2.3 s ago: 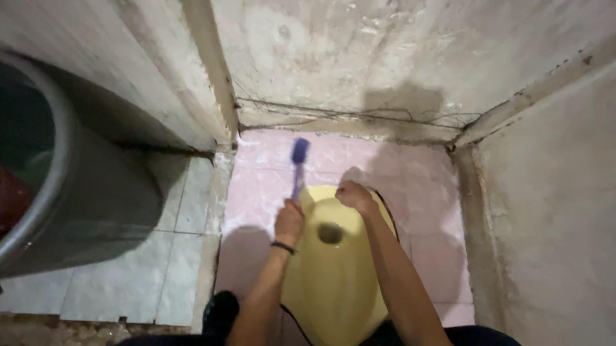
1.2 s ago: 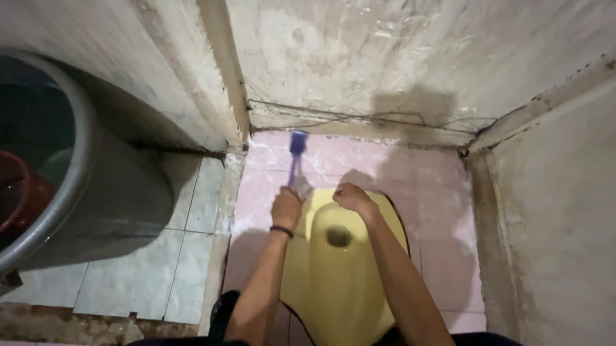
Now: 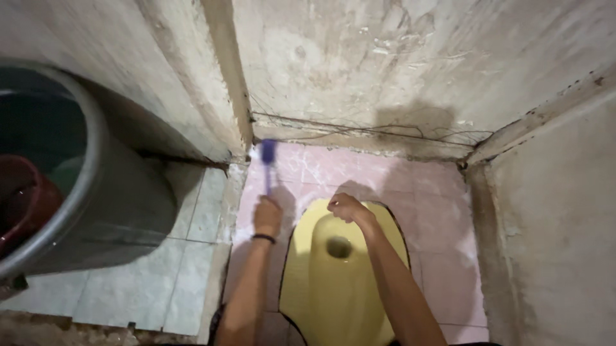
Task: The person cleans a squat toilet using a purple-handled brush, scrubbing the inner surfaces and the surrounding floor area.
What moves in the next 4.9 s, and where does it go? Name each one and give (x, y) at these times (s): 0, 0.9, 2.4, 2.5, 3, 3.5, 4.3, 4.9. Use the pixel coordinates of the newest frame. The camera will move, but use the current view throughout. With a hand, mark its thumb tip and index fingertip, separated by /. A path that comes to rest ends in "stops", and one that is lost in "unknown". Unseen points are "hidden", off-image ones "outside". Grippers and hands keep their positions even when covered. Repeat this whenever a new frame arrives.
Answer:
purple scrub brush: (268, 173) (309, 170) (342, 196) (320, 184) (347, 203) (298, 187) (311, 189) (331, 178)
left hand: (272, 199)/(265, 203) (307, 198)/(298, 200) (327, 224)/(322, 218) (312, 217)/(306, 222) (335, 232)/(331, 233) (296, 218)/(289, 225) (305, 222)/(298, 222) (322, 204)/(316, 208)
right hand: (329, 208)/(331, 207) (349, 204)/(348, 207) (369, 214)/(374, 220) (373, 214)/(377, 219) (370, 209)/(373, 216) (364, 205)/(366, 206) (345, 199)/(349, 203) (353, 206)/(357, 211)

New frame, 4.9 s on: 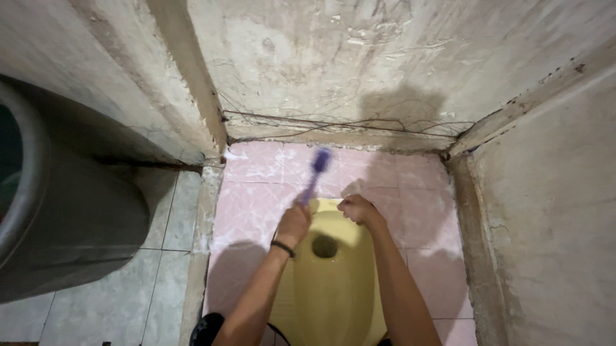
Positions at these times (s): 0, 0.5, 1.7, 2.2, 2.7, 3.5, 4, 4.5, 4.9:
purple scrub brush: (315, 178) (293, 174) (248, 184) (215, 201) (203, 196) (222, 196) (218, 200) (241, 199) (240, 201)
left hand: (307, 206)/(300, 210) (289, 206)/(282, 211) (249, 218)/(242, 223) (222, 236)/(214, 243) (208, 231)/(204, 240) (231, 233)/(222, 238) (222, 236)/(219, 242) (231, 236)/(238, 248) (233, 240)/(233, 244)
right hand: (339, 206)/(343, 211) (342, 205)/(344, 210) (325, 201)/(328, 206) (307, 204)/(309, 208) (305, 204)/(308, 208) (303, 204)/(306, 207) (299, 204)/(301, 207) stops

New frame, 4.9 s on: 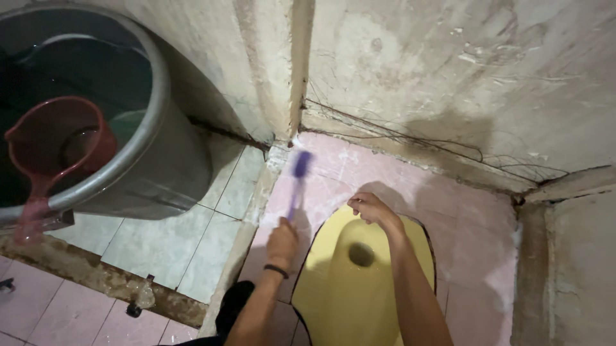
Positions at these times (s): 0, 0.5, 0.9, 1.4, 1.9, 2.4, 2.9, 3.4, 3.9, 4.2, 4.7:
purple scrub brush: (297, 185) (276, 182) (274, 178) (275, 178) (288, 180) (268, 178) (285, 181) (271, 173) (283, 180) (273, 177) (295, 189)
left hand: (282, 219)/(279, 223) (271, 212)/(266, 220) (275, 213)/(266, 217) (277, 213)/(272, 218) (284, 219)/(277, 221) (270, 214)/(266, 218) (279, 218)/(271, 218) (272, 209)/(267, 216) (281, 216)/(274, 219) (272, 216)/(265, 220) (286, 223)/(279, 227)

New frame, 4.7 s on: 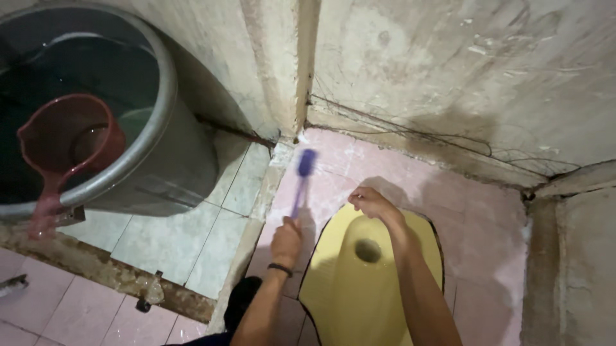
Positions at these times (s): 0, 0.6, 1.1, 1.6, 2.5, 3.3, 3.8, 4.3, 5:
purple scrub brush: (301, 185) (267, 175) (300, 182) (272, 170) (314, 188) (324, 189) (301, 180) (338, 188) (331, 175)
left hand: (292, 219)/(285, 223) (267, 210)/(269, 222) (297, 220)/(287, 223) (273, 200)/(267, 208) (301, 223)/(295, 226) (309, 230)/(301, 226) (299, 221)/(292, 226) (330, 227)/(321, 230) (320, 210)/(312, 212)
right hand: (350, 199)/(351, 202) (350, 199)/(351, 201) (350, 199)/(350, 202) (349, 201)/(350, 204) (348, 199)/(350, 202) (353, 195)/(355, 199) (366, 191)/(365, 195) (386, 204)/(386, 209) (379, 202)/(378, 205)

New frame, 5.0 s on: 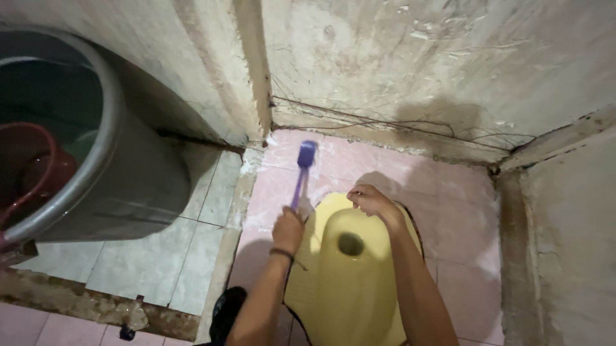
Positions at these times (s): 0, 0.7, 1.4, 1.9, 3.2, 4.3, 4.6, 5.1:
purple scrub brush: (301, 175) (309, 162) (305, 170) (304, 166) (291, 159) (276, 160) (268, 162) (268, 174)
left hand: (294, 212)/(287, 215) (300, 192)/(295, 195) (302, 201)/(295, 207) (304, 199)/(297, 207) (293, 191)/(286, 198) (276, 197)/(272, 206) (269, 198)/(265, 208) (267, 201)/(262, 209)
right hand: (350, 196)/(350, 199) (345, 198)/(345, 201) (342, 197)/(344, 201) (342, 196)/(342, 198) (338, 194)/(339, 199) (334, 193)/(336, 197) (333, 195)/(334, 198) (330, 192)/(332, 197)

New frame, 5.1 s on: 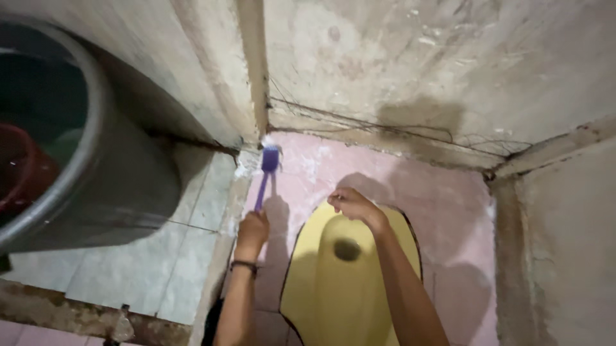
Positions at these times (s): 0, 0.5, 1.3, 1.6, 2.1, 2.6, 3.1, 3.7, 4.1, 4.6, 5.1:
purple scrub brush: (266, 179) (278, 172) (297, 186) (297, 180) (294, 158) (299, 159) (316, 164) (295, 168) (310, 191) (266, 181) (290, 187)
left hand: (264, 207)/(259, 215) (280, 211)/(279, 217) (293, 214)/(287, 222) (291, 205)/(284, 210) (293, 181)/(289, 191) (299, 183)/(297, 195) (312, 191)/(304, 198) (293, 198)/(288, 207) (299, 223)/(293, 233) (270, 221)/(265, 229) (284, 223)/(280, 231)
right hand: (330, 200)/(331, 204) (330, 198)/(331, 201) (335, 204)/(336, 208) (336, 204)/(337, 208) (339, 204)/(340, 207) (339, 203)/(341, 206) (343, 201)/(344, 205) (348, 202)/(349, 205) (341, 201)/(343, 206) (337, 201)/(338, 205) (334, 201)/(336, 206)

